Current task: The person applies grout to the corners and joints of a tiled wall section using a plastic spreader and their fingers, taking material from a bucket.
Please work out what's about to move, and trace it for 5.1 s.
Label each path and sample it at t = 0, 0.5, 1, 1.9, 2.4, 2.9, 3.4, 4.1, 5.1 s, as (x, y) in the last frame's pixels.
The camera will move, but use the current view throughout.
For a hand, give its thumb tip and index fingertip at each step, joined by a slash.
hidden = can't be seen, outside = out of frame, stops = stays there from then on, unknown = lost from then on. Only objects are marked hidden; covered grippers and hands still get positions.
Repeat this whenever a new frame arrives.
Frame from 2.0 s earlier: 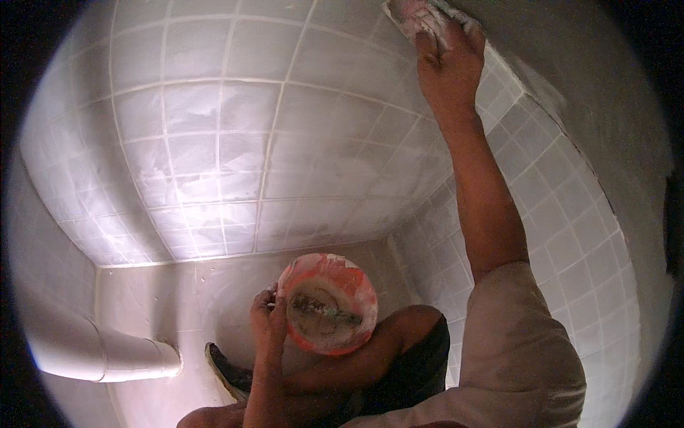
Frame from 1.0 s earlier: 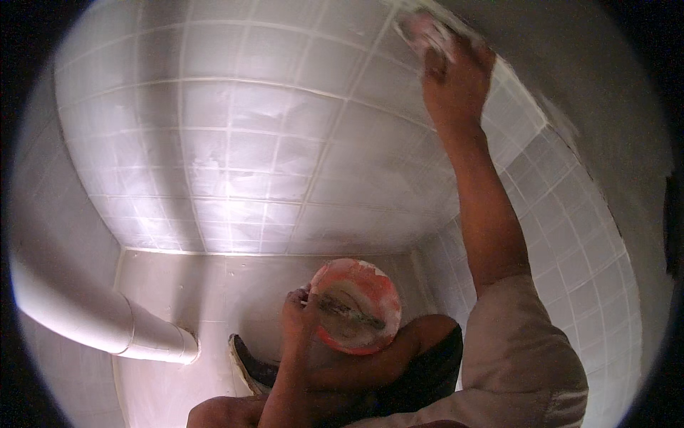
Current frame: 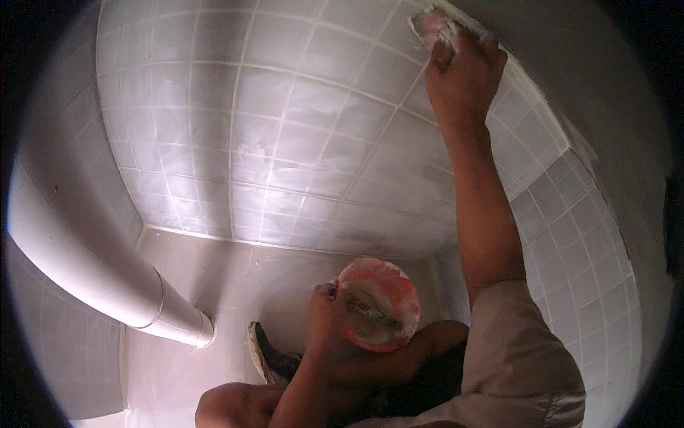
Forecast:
pink grout spreader: (436, 29) (389, 3) outside outside (233, 22) (209, 72) (383, 278) (423, 297) (390, 304)
orange grout bucket: (376, 305) (372, 305) (376, 305) (375, 304) (374, 304) (371, 309) (378, 319) (380, 303) outside
left hand: (340, 287)/(335, 287) (341, 288)/(332, 284) (347, 287)/(337, 284) (347, 286)/(343, 285) (348, 286)/(342, 285) (336, 283)/(330, 286) (360, 276)/(365, 279) (369, 299)/(364, 295) outside
right hand: (436, 41)/(441, 19) (399, 16)/outside (395, 18)/outside outside outside (223, 87)/(217, 62) (402, 281)/(406, 266) (421, 302)/(415, 298) (405, 292)/(373, 297)

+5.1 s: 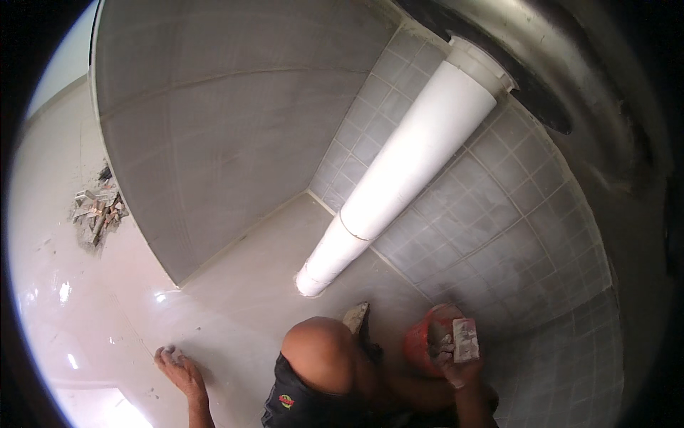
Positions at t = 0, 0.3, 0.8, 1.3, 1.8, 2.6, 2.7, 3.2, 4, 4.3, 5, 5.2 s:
pink grout spreader: (465, 340) (468, 338) (325, 115) (407, 48) (420, 38) (412, 32) (407, 36) (397, 31) (378, 21) (375, 13) outside outside
left hand: (179, 356)/(173, 349) (139, 357)/(126, 350) (137, 352)/(121, 346) (138, 360)/(122, 355) (143, 358)/(127, 350) stops
right hand: (478, 337)/(458, 330) (484, 340)/(465, 325) (326, 112)/(349, 102) (396, 48)/(413, 47) (411, 35)/(424, 33) (405, 26)/(432, 34) (401, 29)/(428, 36) (390, 21)/(418, 29) (375, 11)/(402, 10) (369, 7)/(398, 5) outside outside

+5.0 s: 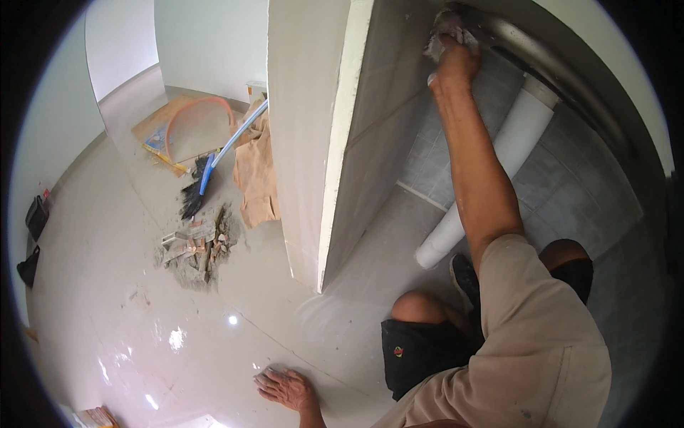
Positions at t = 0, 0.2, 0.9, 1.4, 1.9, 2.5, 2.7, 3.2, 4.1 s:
pink grout spreader: (446, 35) (443, 32) (432, 29) (417, 30) (404, 31) (425, 179) (456, 249) (499, 285) (554, 270)
right hand: (440, 36)/(457, 27) (436, 31)/(456, 23) (425, 26)/(447, 19) (422, 17)/(443, 3) (406, 22)/(434, 0) (438, 193)/(432, 150) (474, 246)/(451, 230) (510, 280)/(498, 270) (559, 270)/(552, 269)

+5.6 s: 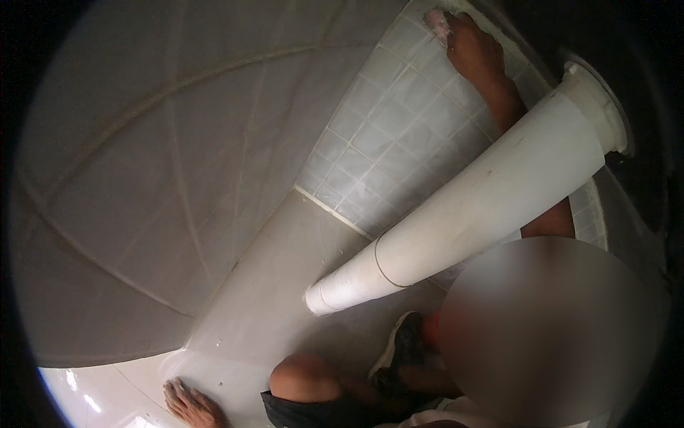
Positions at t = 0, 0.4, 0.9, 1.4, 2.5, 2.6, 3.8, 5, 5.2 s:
pink grout spreader: (438, 25) (448, 21) (435, 15) (435, 17) (436, 11) (439, 11) (479, 39) (497, 62) (488, 49)
right hand: (452, 35)/(448, 14) (464, 33)/(455, 9) (446, 21)/(445, 1) (442, 13)/(451, 7) (450, 17)/outside (451, 17)/(451, 1) (480, 48)/(488, 37) (487, 56)/(497, 45) (488, 56)/(498, 45)

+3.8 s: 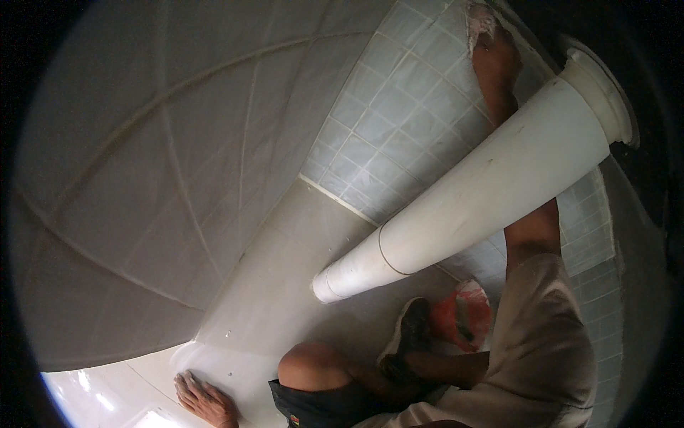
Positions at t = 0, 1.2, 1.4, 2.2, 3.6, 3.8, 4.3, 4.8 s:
pink grout spreader: (480, 24) (499, 46) (489, 34) (443, 22) (449, 6) (427, 8) (458, 13) hidden
right hand: (481, 33)/(489, 22) (489, 41)/(499, 30) (490, 41)/(499, 30) (463, 30)/(462, 14) (449, 1)/outside outside (466, 12)/(471, 9) (513, 51)/(514, 46)

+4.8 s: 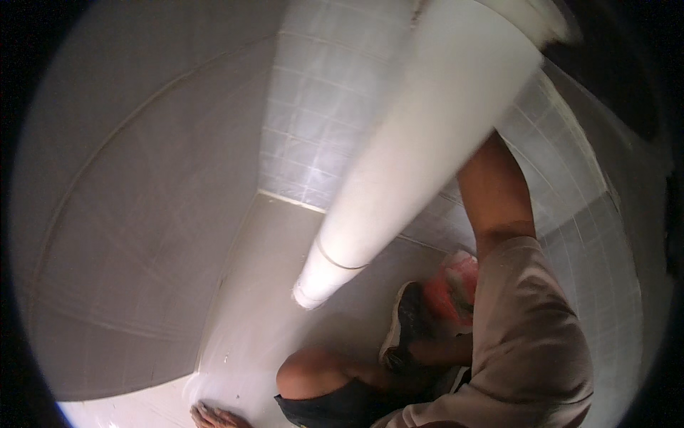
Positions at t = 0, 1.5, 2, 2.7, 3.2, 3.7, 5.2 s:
pink grout spreader: hidden (455, 38) (517, 81) (465, 45) (473, 53) (481, 55) (480, 62)
right hand: (426, 3)/outside (470, 29)/(472, 20) (519, 79)/(516, 70) (480, 38)/(482, 28) (485, 54)/(489, 40) (492, 48)/(498, 35) (483, 51)/(482, 38)

